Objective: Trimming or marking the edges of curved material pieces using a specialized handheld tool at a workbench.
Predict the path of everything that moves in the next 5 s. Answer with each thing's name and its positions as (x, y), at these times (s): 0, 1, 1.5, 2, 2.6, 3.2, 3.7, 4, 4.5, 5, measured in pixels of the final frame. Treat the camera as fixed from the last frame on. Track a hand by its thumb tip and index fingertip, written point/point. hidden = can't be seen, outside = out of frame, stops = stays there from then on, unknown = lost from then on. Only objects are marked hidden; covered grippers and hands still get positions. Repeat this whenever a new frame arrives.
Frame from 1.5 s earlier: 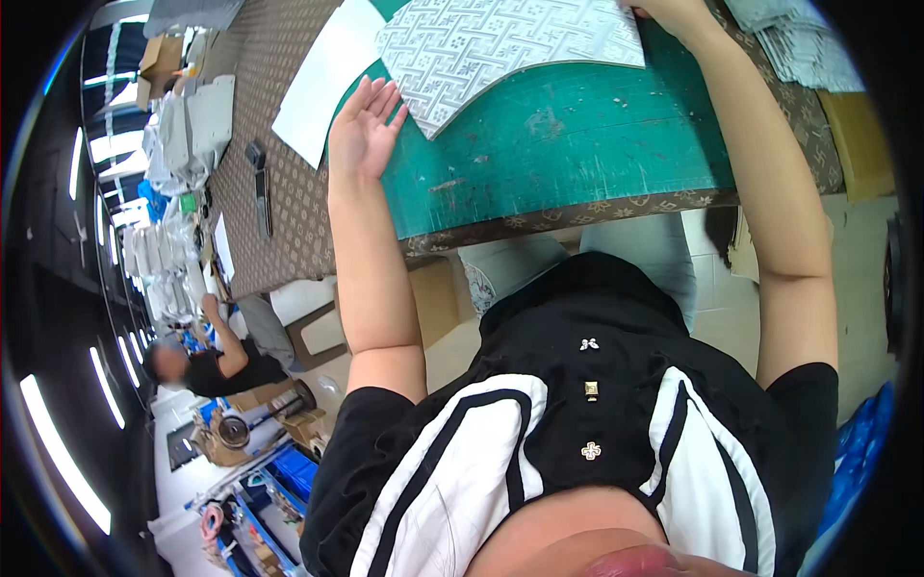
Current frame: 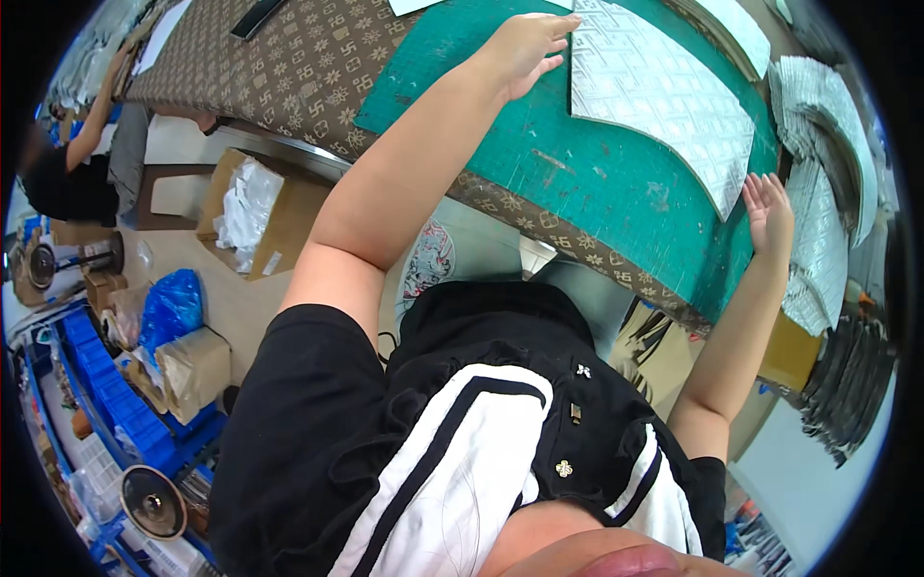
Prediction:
stack of curved silver patterned sheets: (664, 94) (664, 92) (671, 91) (668, 92) (673, 98) (664, 102) (639, 97) (648, 107) (642, 105) (629, 96)
left hand: (579, 17)/(571, 18) outside/(586, 12) (625, 10)/outside (606, 2)/(598, 2) outside (605, 12)/(597, 7) (618, 11)/outside (685, 71)/(679, 51) (688, 74)/(682, 52) (696, 73)/(690, 55)
right hand: (760, 175)/(764, 171) (764, 164)/(771, 170) (634, 117)/(634, 92) (604, 127)/(596, 112) (599, 124)/(595, 113) (600, 123)/(597, 112) (667, 147)/(671, 134) (681, 167)/(687, 156) (683, 169)/(689, 170) (734, 225)/(743, 213)

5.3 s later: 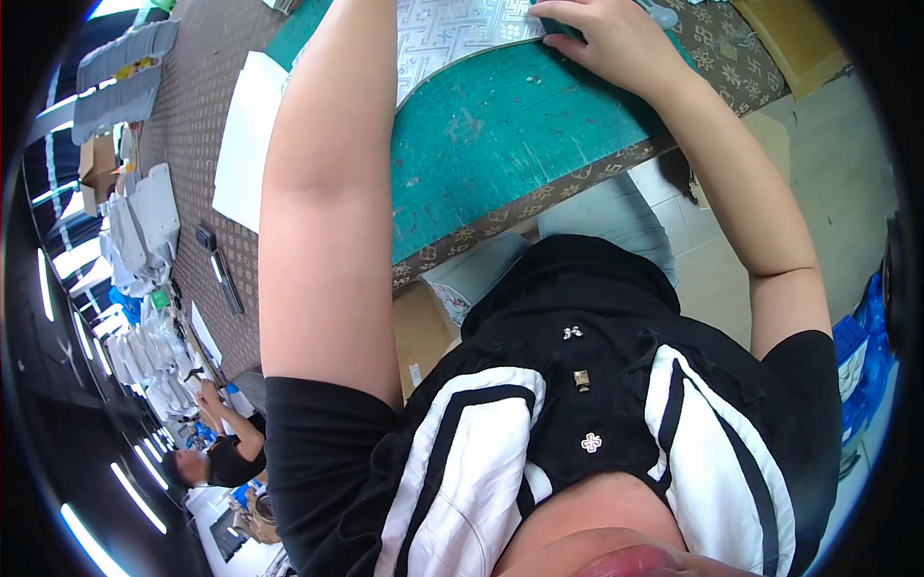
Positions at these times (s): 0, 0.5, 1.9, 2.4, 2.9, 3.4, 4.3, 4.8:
stack of curved silver patterned sheets: (445, 26) (420, 31) (406, 33) (398, 42) (392, 41) (394, 38) (375, 53) (363, 58)
left hand: outside outside (255, 139)/(292, 134) (263, 140)/(294, 137) (292, 128)/(310, 122) (330, 115)/(302, 102) (298, 129)/(305, 114) (263, 150)/(297, 125)
right hand: (554, 37)/(547, 21) outside outside outside outside outside outside outside

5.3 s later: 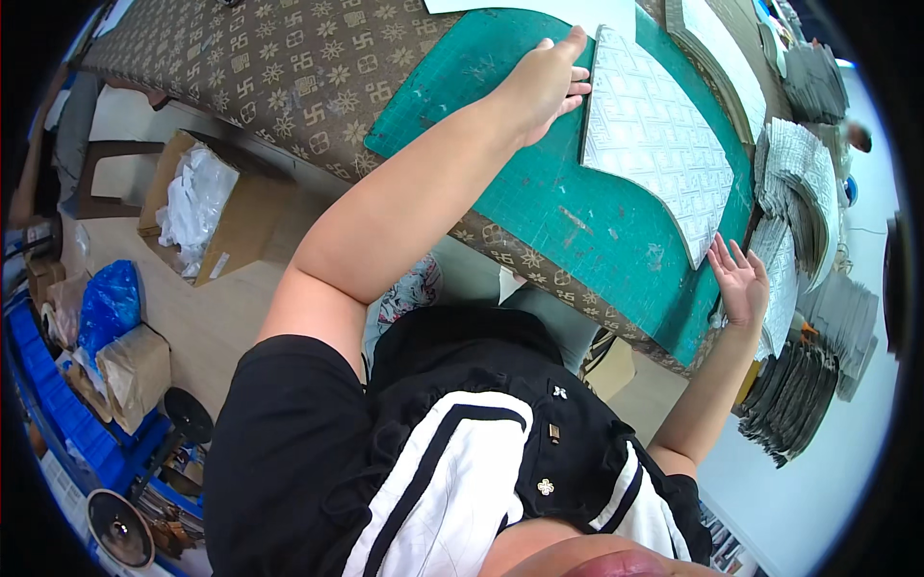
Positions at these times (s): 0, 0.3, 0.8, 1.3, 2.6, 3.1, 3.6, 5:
stack of curved silver patterned sheets: (660, 133) (660, 132) (663, 130) (660, 160) (660, 160) hidden hidden hidden
white curved paper template: (549, 7) (549, 7) (549, 7) outside (721, 150) (673, 148) (669, 150) (664, 147)
left hand: (585, 33)/(555, 50) (589, 34)/(555, 47) (589, 32)/(550, 42) outside (629, 97)/(613, 67) (591, 133)/(581, 108) (585, 140)/(584, 114) (573, 146)/(573, 117)
right hand: (749, 249)/(730, 238) (749, 248)/(732, 238) (748, 246)/(732, 236) (741, 262)/(744, 250) (737, 243)/(732, 230) (706, 234)/(705, 228) (702, 233)/(703, 227) (698, 231)/(701, 224)

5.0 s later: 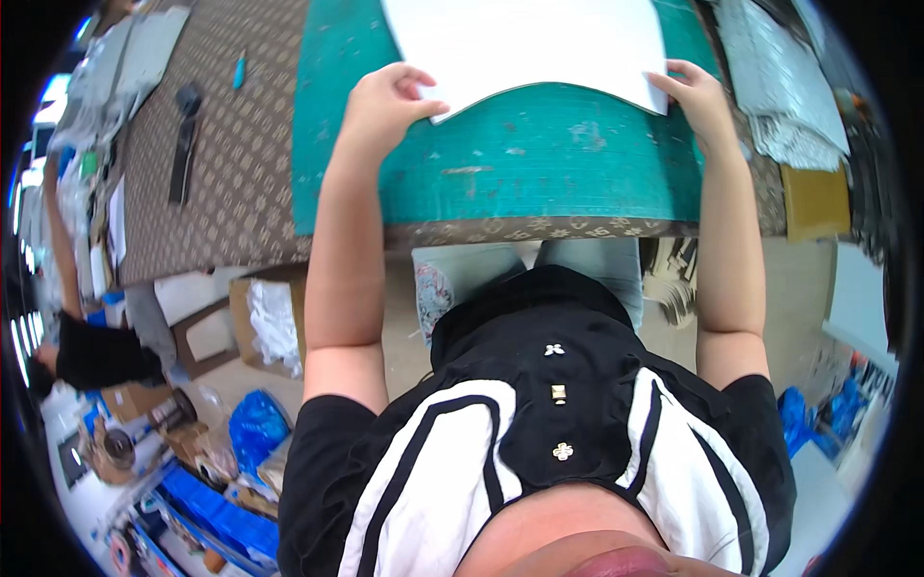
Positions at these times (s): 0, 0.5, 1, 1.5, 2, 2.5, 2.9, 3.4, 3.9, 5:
white curved paper template: (531, 32) (544, 31) (547, 32) (531, 31) (526, 30) (532, 30) (539, 29) (534, 9) stops
metal hand tool with gray knob handle: hidden (736, 137) (736, 137) (736, 137) (736, 137) (736, 137) (736, 137) (736, 137) hidden (734, 115)
left hand: (446, 109)/(430, 87) (437, 109)/(423, 89) (436, 109)/(422, 88) (445, 107)/(428, 86) (448, 107)/(430, 86) (441, 106)/(436, 62) (461, 91)/(496, 73) (575, 69)/(584, 54) (590, 81)/(606, 56) (611, 93)/(620, 53)
right hand: (650, 74)/(655, 64) (635, 74)/(645, 60) (631, 75)/(646, 59) (641, 78)/(651, 61) (642, 76)/(653, 58) (644, 74)/(647, 47) (621, 81)/(632, 71) (618, 85)/(633, 72) (696, 105)/(716, 90) (734, 107)/(745, 97)

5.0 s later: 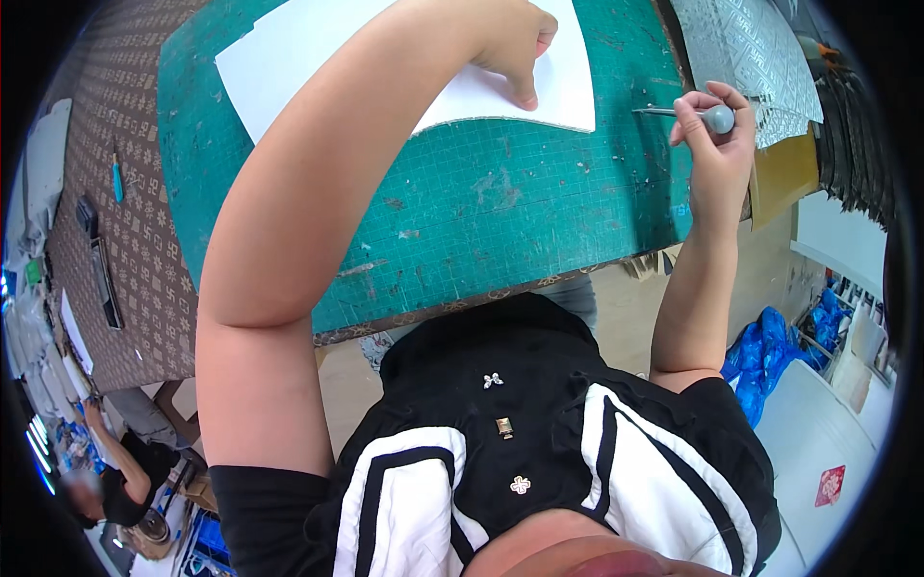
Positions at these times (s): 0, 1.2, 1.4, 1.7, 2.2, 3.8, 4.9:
metal hand tool with gray knob handle: (693, 115) (625, 164) (627, 156) hidden hidden (641, 134) (607, 113)
left hand: (525, 102)/(534, 43) (547, 115)/(533, 44) (547, 104)/(536, 31) (552, 115)/(540, 46) stops
right hand: (693, 100)/(707, 84) (597, 159)/(647, 141) (600, 150)/(648, 132) unknown

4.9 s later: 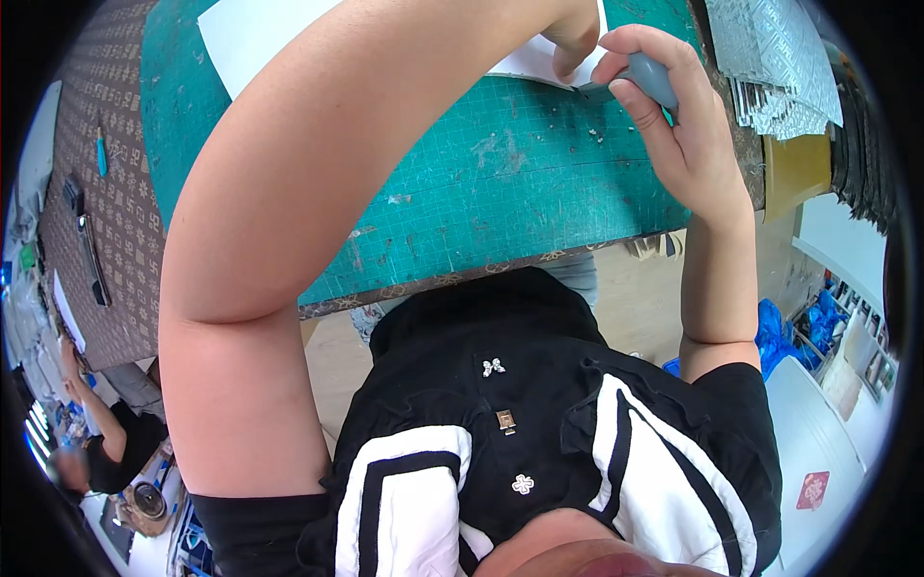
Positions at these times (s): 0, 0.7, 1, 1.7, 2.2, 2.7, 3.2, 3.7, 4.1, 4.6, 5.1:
metal hand tool with gray knob handle: (635, 78) (631, 79) (635, 127) (649, 120) (646, 120) (654, 126) (657, 127) (657, 128) (646, 118) (681, 117) (723, 96)
right hand: (619, 81)/(606, 32) (615, 77)/(604, 36) (606, 125)/(594, 93) (633, 114)/(678, 96) (630, 113)/(673, 97) (636, 116)/(681, 101) (633, 118)/(687, 102) (632, 122)/(681, 101) (621, 110)/(669, 91) (658, 105)/(695, 80) (708, 89)/(742, 48)

